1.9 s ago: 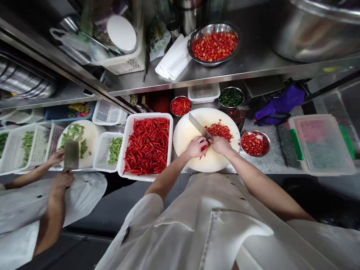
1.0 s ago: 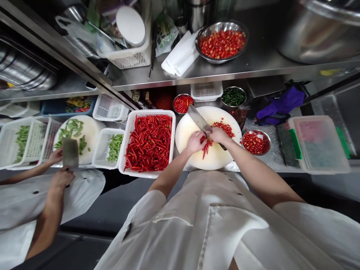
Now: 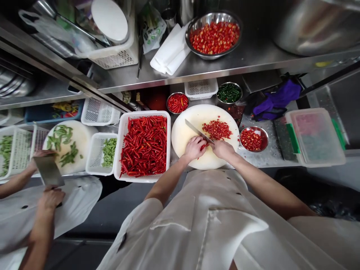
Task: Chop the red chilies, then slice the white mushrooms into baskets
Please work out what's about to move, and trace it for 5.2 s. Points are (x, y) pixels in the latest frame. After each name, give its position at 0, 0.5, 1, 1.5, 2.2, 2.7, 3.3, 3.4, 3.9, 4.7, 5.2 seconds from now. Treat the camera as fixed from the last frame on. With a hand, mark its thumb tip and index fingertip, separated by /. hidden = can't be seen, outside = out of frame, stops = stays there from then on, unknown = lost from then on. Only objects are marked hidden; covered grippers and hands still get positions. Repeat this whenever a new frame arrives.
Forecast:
steel cleaver with black handle: (199, 132) (195, 129) (196, 134) (192, 132) (195, 131) (192, 129) (187, 125) (186, 125) (193, 132) (213, 131) (210, 132)
left hand: (205, 148)/(206, 146) (204, 151)/(204, 149) (203, 154)/(203, 151) (203, 152)/(202, 147) (192, 139)/(193, 138) (191, 138)/(192, 139) (195, 141)/(196, 142) (194, 143)/(195, 143) (205, 155)/(201, 147) (208, 151)/(207, 149) (206, 152)/(206, 150)
right hand: (210, 144)/(212, 146) (205, 143)/(208, 145) (206, 144)/(208, 146) (202, 144)/(204, 146) (207, 142)/(208, 146) (203, 138)/(205, 142) (198, 134)/(199, 138) (197, 135)/(199, 139) (205, 142)/(206, 145) (223, 145)/(225, 148) (220, 145)/(220, 147)

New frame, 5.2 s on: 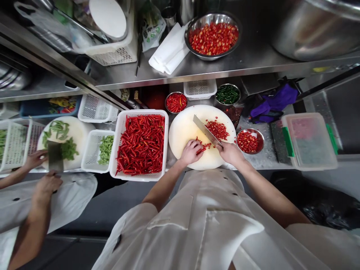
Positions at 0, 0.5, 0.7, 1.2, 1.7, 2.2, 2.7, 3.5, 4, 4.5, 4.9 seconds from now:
steel cleaver with black handle: (207, 132) (198, 131) (198, 133) (194, 133) (197, 137) (191, 131) (193, 134) (193, 133) (189, 130) (187, 129) (187, 133)
handful of whole red chilies: (202, 149) (201, 147) (201, 149) (199, 146) (199, 148) (198, 149) (196, 149) (196, 148) (195, 150) (193, 149) (194, 153)
left hand: (203, 152)/(203, 150) (203, 152)/(202, 151) (202, 152)/(202, 151) (199, 150)/(199, 151) (199, 151)/(200, 151) (198, 152)/(199, 153) (190, 139)/(192, 139) (196, 149)/(197, 150) (195, 150)/(196, 150) (194, 152)/(195, 152) (195, 154)/(196, 155)
right hand: (216, 146)/(217, 147) (208, 145)/(210, 147) (206, 146)/(208, 148) (204, 147)/(205, 148) (204, 147)/(206, 148) (200, 146)/(203, 147) (200, 146)/(202, 148) (202, 148)/(204, 149) (197, 142)/(199, 144) (196, 145)/(200, 146) (197, 147)/(200, 148)

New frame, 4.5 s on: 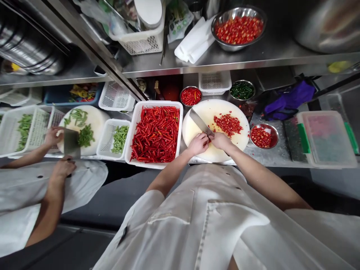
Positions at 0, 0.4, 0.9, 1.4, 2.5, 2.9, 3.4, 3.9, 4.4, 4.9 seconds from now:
steel cleaver with black handle: (201, 123) (201, 127) (199, 129) (199, 133) (195, 137) (195, 137) (211, 121) (207, 118) (203, 120) (249, 125)
left hand: (207, 146)/(208, 147) (207, 148)/(208, 149) (206, 151)/(207, 150) (205, 151)/(206, 151) (199, 154)/(202, 154) (199, 156)/(201, 156) (204, 152)/(205, 151) (207, 148)/(207, 146) (207, 149)/(207, 146) (217, 137)/(213, 120)
right hand: (210, 139)/(213, 140) (210, 141)/(213, 142) (207, 144)/(211, 146) (207, 144)/(209, 147) (205, 150)/(207, 152) (204, 151)/(204, 154) (220, 134)/(220, 138) (216, 128)/(217, 130) (213, 130)/(214, 132) (252, 140)/(249, 145)

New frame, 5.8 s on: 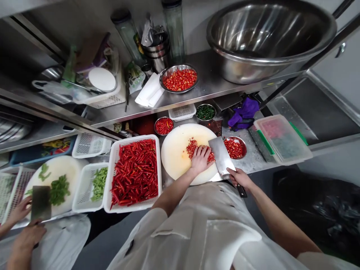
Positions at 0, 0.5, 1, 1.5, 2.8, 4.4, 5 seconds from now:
steel cleaver with black handle: (223, 158) (207, 169) (239, 157) (249, 145) (224, 140) (251, 146) (195, 152)
small steel bowl of chopped chilies: (235, 148) (235, 148) (235, 148) (235, 148) (235, 148) (234, 169) (156, 209)
pile of chopped red chilies: (200, 152) (197, 148) (243, 138) (259, 141) (259, 141) (240, 171) (152, 217)
left hand: (213, 161)/(210, 148) (203, 148)/(202, 144) (237, 137)/(232, 130) (224, 146)/(223, 146) (233, 137)/(232, 137) (227, 177)/(225, 178) (158, 220)/(158, 223)
right hand: (224, 168)/(230, 174) (205, 171)/(210, 175) (251, 161)/(255, 168) (264, 155)/(268, 161) (237, 155)/(241, 159) (262, 164)/(259, 161) (197, 129)/(198, 126)

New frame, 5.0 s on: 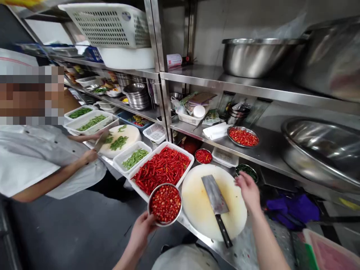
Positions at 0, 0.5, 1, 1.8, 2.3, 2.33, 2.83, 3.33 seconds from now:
small steel bowl of chopped chilies: (165, 204) (161, 183) (158, 159) hidden hidden hidden hidden hidden
wide steel bowl of chopped chilies: (243, 137) hidden hidden (128, 151) (131, 132) (132, 131) (144, 130) (143, 130)
pile of chopped red chilies: (165, 204) (161, 183) (159, 159) hidden hidden hidden hidden hidden
left hand: (160, 214)/(157, 217) (156, 195)/(153, 196) (159, 168)/(155, 171) (124, 159)/(124, 159) (130, 140)/(129, 139) (131, 139)/(129, 138) (144, 136)/(143, 136) (143, 141)/(142, 140)

